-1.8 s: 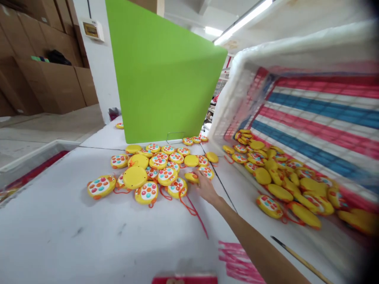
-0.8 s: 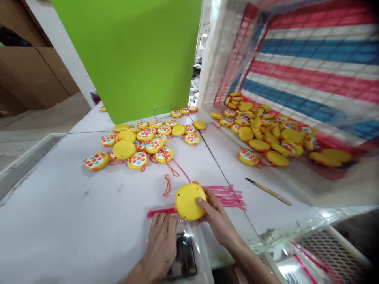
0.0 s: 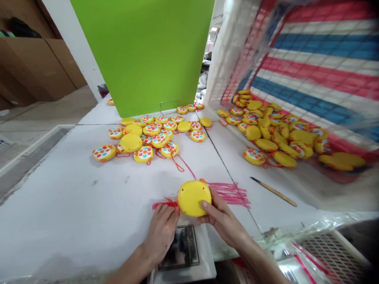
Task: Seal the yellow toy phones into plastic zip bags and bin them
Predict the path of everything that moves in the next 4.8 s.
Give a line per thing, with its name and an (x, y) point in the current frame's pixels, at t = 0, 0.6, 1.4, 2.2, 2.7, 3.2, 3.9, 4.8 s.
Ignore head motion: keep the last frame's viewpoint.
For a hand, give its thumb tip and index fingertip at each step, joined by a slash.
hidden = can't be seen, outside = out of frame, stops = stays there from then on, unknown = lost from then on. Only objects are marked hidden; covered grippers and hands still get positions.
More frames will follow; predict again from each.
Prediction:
yellow toy phone: (194, 198) (187, 202) (186, 229) (189, 228) (191, 221) (188, 228) (184, 225) hidden
clear plastic bag with red strip: (180, 243) (182, 245) (181, 237) (182, 238) (184, 235) (182, 237) (179, 236) hidden
left hand: (178, 216)/(180, 220) (169, 209)/(170, 210) (174, 195)/(176, 202) (176, 201)/(179, 208) (174, 199)/(174, 205) (171, 211)/(172, 215) (159, 207)/(159, 206) unknown
right hand: (203, 201)/(197, 184) (192, 201)/(188, 191) (185, 207)/(186, 213) (184, 193)/(182, 195) (253, 199)/(252, 200) (212, 210)/(207, 207) (200, 201)/(202, 204) (198, 170)/(191, 165)

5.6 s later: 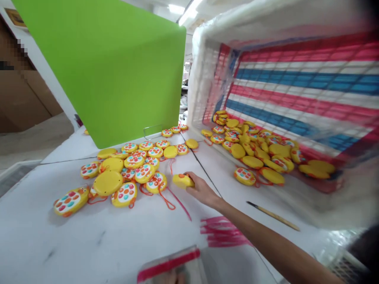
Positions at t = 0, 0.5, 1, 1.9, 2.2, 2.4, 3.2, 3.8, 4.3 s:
yellow toy phone: (183, 181) (207, 272) (195, 260) outside outside outside outside outside outside
clear plastic bag with red strip: (172, 271) outside outside outside hidden outside outside outside hidden
pink adhesive backing strip: hidden hidden hidden hidden hidden hidden (208, 233) (217, 239) (200, 237)
right hand: (189, 187)/(183, 177) (213, 271)/(198, 245) (204, 266)/(193, 233) (189, 271)/(176, 252) outside (175, 272)/(175, 275) (222, 225)/(219, 227) (241, 232)/(227, 225) (230, 231)/(234, 241)

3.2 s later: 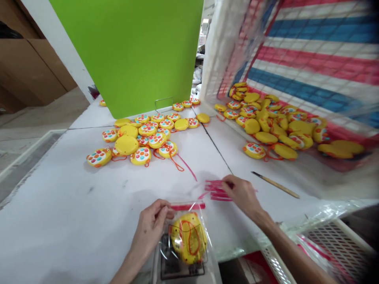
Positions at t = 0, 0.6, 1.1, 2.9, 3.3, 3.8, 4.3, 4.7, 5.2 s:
yellow toy phone: (181, 124) (181, 124) (181, 124) (181, 124) (181, 124) (181, 124) (190, 175) (208, 250) (191, 199)
clear plastic bag with red strip: (184, 243) (192, 238) (185, 237) hidden hidden hidden hidden hidden hidden
pink adhesive backing strip: (210, 190) (219, 193) (202, 187) stops
right hand: (224, 184)/(221, 186) (241, 188)/(229, 183) (231, 188)/(233, 196) unknown

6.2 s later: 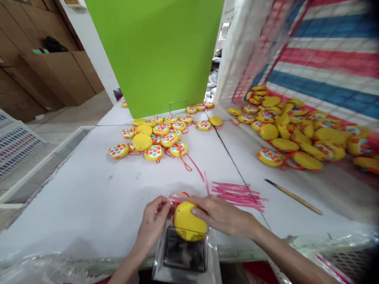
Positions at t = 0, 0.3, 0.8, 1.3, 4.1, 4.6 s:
yellow toy phone: (191, 221) (191, 239) (189, 237) (190, 236) hidden hidden
yellow toy phone: (204, 125) (204, 125) (204, 125) (204, 125) (202, 126) (197, 176)
pink adhesive backing strip: hidden hidden (177, 197) (189, 198) (192, 186) (192, 186)
right hand: (192, 210)/(186, 209) (187, 214)/(191, 217) (178, 202)/(177, 204) (197, 190)/(194, 192) (202, 129)/(202, 124) (200, 181)/(194, 171)

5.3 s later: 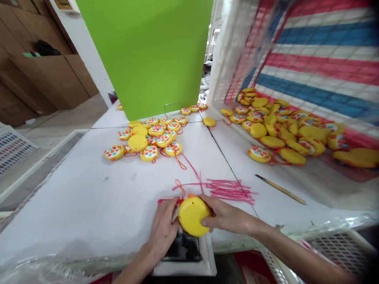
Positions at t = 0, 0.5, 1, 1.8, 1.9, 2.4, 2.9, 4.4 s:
yellow toy phone: (195, 216) (184, 201) (189, 209) (180, 197) (182, 196) (182, 225) (181, 228) (181, 220)
clear plastic bag with red strip: (184, 238) (183, 237) (182, 237) (182, 235) (182, 232) (179, 229) (181, 235) (182, 231)
left hand: (175, 216)/(179, 198) (178, 214)/(185, 211) (174, 213)/(180, 204) (173, 210)/(176, 213) (160, 205)/(161, 208) (168, 193)/(170, 200) (170, 200)/(175, 202) (166, 201)/(166, 205)
right hand: (201, 224)/(191, 207) (198, 213)/(188, 195) (202, 222)/(193, 205) (189, 199)/(183, 192) (190, 198)/(184, 190) (184, 210)/(182, 218) (175, 201)/(173, 202) (190, 195)/(190, 194)

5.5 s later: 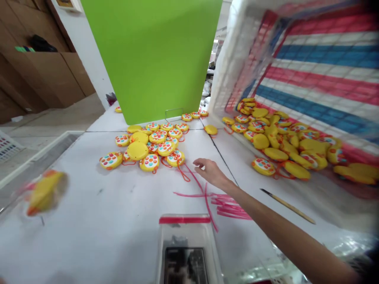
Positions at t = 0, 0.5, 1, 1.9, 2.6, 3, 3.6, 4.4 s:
yellow toy phone: (166, 148) (164, 149) (180, 185) (200, 214) (188, 219) (190, 244) (184, 268) (183, 259)
clear plastic bag with red strip: (187, 254) (187, 254) (186, 232) (202, 266) (191, 270) (194, 266) (191, 265) (187, 259)
pink adhesive backing strip: hidden hidden hidden hidden hidden hidden (174, 213) (246, 211)
right hand: (196, 168)/(193, 165) (165, 157)/(161, 144) (181, 191)/(183, 179) (208, 214)/(199, 208) (197, 217)/(191, 204) (194, 225)/(189, 234) (176, 218)/(173, 218) (260, 211)/(263, 216)

